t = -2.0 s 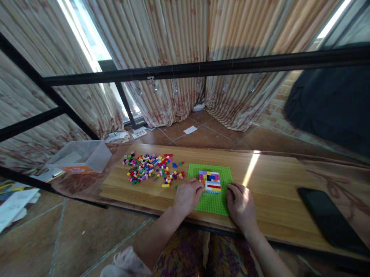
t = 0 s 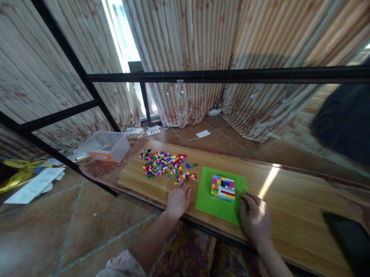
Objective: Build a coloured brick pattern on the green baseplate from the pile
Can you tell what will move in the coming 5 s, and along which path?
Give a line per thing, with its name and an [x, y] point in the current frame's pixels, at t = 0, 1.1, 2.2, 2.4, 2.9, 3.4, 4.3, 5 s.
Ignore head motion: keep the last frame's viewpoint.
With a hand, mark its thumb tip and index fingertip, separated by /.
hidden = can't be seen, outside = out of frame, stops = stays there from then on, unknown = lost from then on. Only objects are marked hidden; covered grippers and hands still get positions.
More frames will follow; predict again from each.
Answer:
long yellow brick: [178, 184] [178, 184] [178, 184] [178, 184] [179, 185] [210, 176] [218, 175] [217, 174]
left hand: [189, 189]/[192, 190] [213, 190]/[213, 189] [181, 195]/[183, 193] [172, 192]/[175, 185] [175, 187]/[179, 187] [207, 177]/[212, 177] [215, 175]/[219, 175] [214, 174]/[216, 177]

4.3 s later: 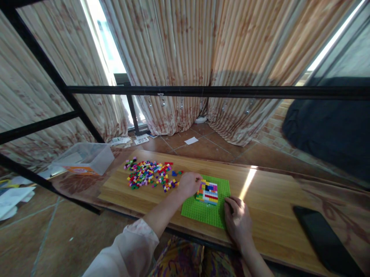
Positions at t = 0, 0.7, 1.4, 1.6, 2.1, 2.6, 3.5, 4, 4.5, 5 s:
long red brick: [169, 164] [169, 164] [169, 164] [169, 164] [169, 164] [170, 163] [195, 180] [197, 184] stops
left hand: [200, 181]/[204, 181] [199, 181]/[201, 183] [198, 182]/[200, 183] [199, 181]/[201, 183] [168, 176]/[170, 176] [165, 164]/[170, 164] [196, 186]/[199, 179] [196, 186]/[200, 185] stops

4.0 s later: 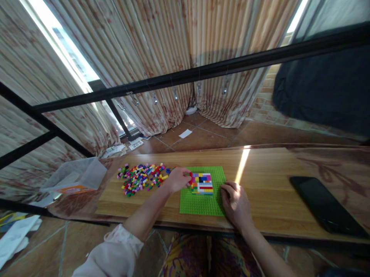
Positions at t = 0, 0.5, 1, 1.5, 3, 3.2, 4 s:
left hand: [190, 180]/[194, 178] [191, 179]/[193, 179] [193, 180]/[194, 179] [194, 179]/[195, 177] [140, 192]/[143, 194] [143, 194]/[145, 197] [143, 193]/[144, 197]

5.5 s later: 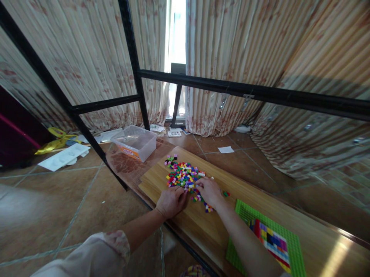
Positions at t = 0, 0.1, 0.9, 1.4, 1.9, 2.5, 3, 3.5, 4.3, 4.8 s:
long light blue brick: hidden hidden hidden hidden hidden hidden [223, 210] [236, 240] [261, 226] [258, 223]
left hand: [186, 193]/[183, 199] [187, 193]/[183, 199] [187, 193]/[183, 199] [187, 193]/[183, 198] [187, 193]/[183, 199] [187, 193]/[184, 198] [205, 204]/[206, 209] [238, 238]/[231, 250] [208, 193]/[204, 192] [250, 227]/[249, 212]
right hand: [198, 186]/[195, 187] [198, 187]/[195, 188] [201, 190]/[197, 190] [201, 189]/[197, 188] [201, 190]/[195, 189] [207, 191]/[202, 190] [225, 206]/[224, 199] [240, 236]/[236, 227] [267, 224]/[259, 216] [261, 221]/[254, 213]

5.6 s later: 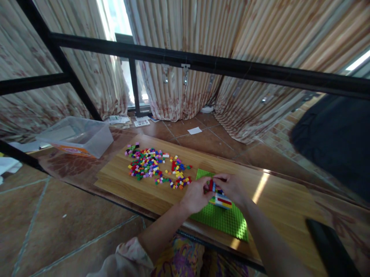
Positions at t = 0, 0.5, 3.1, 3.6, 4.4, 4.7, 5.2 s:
long red brick: hidden hidden [220, 216] [227, 187] [218, 182] stops
left hand: [214, 194]/[215, 182] [213, 194]/[214, 181] [221, 220]/[219, 215] [204, 183]/[208, 179] [215, 179]/[218, 180] stops

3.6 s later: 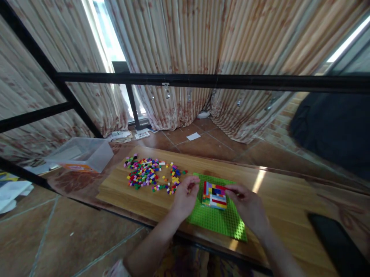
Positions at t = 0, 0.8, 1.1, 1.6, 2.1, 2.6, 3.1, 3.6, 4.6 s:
long red brick: [221, 188] [214, 183] [214, 184] [213, 185] [215, 185] [215, 186] [215, 186] [214, 187] [214, 189]
left hand: [198, 186]/[201, 181] [210, 181]/[213, 182] [209, 182]/[213, 181] [209, 182]/[213, 182] [209, 182]/[213, 181] [209, 182]/[213, 181] [209, 182]/[213, 182] [209, 183]/[213, 183] [209, 197]/[205, 182]
right hand: [227, 190]/[224, 189] [218, 184]/[214, 186] [218, 185]/[214, 187] [216, 186]/[214, 187] [218, 182]/[216, 187] [218, 184]/[215, 186] [219, 185]/[215, 187] [218, 185]/[215, 187] [220, 188]/[216, 189]

